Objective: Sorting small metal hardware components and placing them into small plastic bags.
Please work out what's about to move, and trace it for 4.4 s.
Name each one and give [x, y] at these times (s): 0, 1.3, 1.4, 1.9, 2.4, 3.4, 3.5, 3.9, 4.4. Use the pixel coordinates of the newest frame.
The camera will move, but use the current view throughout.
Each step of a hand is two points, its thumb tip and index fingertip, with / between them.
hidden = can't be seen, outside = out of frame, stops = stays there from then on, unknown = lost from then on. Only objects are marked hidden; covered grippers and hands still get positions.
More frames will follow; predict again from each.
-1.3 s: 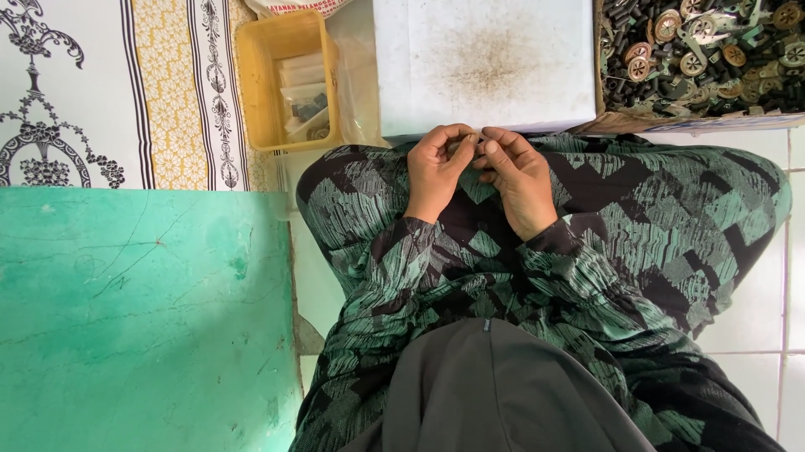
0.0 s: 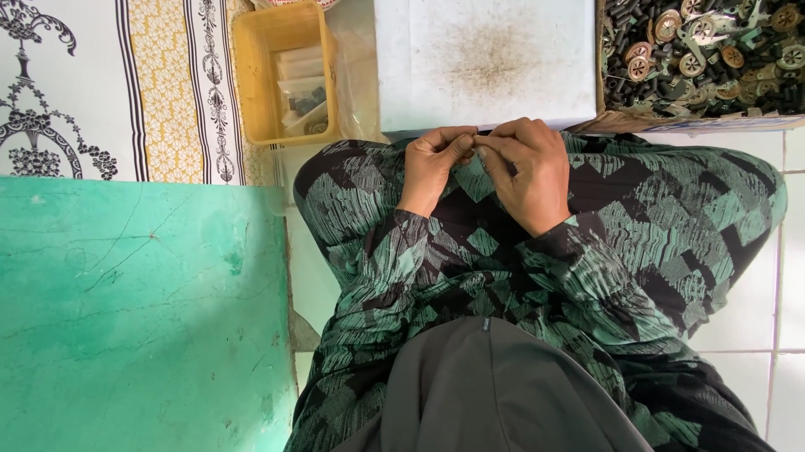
tiny metal piece: [475, 138] [512, 121] [499, 130] [500, 153] [502, 136] [522, 121] [521, 120] [512, 132] [502, 135]
left hand: [469, 137]/[473, 133] [473, 132]/[477, 108] [486, 139]/[488, 113] [498, 148]/[502, 140] [487, 143]/[501, 129] [445, 128]/[470, 150] [458, 129]/[476, 150] [490, 132]/[494, 131] [494, 139]/[492, 132]
right hand: [482, 143]/[480, 144] [517, 120]/[511, 119] [508, 127]/[501, 133] [501, 153]/[497, 164] [507, 138]/[501, 146] [529, 120]/[526, 117] [525, 122]/[523, 115] [521, 129]/[515, 126] [512, 137]/[512, 134]

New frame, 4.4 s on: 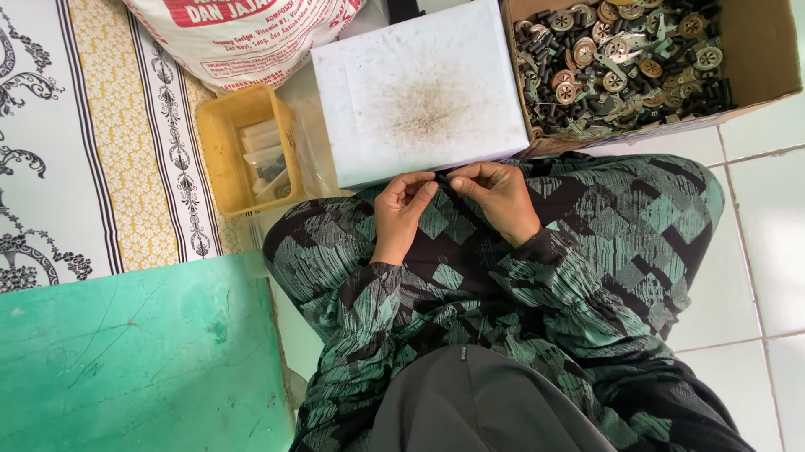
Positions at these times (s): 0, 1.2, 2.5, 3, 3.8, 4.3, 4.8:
tiny metal piece: [441, 177] [268, 212] hidden hidden hidden hidden hidden
red cloth rag: hidden outside outside outside outside [430, 177] [433, 314]
left hand: [435, 182]/[433, 175] [264, 224]/[257, 209] [247, 129]/[231, 114] [416, 73]/[385, 28] [400, 58]/[383, 26] [393, 148]/[404, 126] [403, 313]/[432, 262]
right hand: [450, 178]/[451, 175] [282, 210]/[277, 199] [303, 162]/[300, 157] outside outside [485, 284]/[467, 268] [406, 362]/[419, 280]

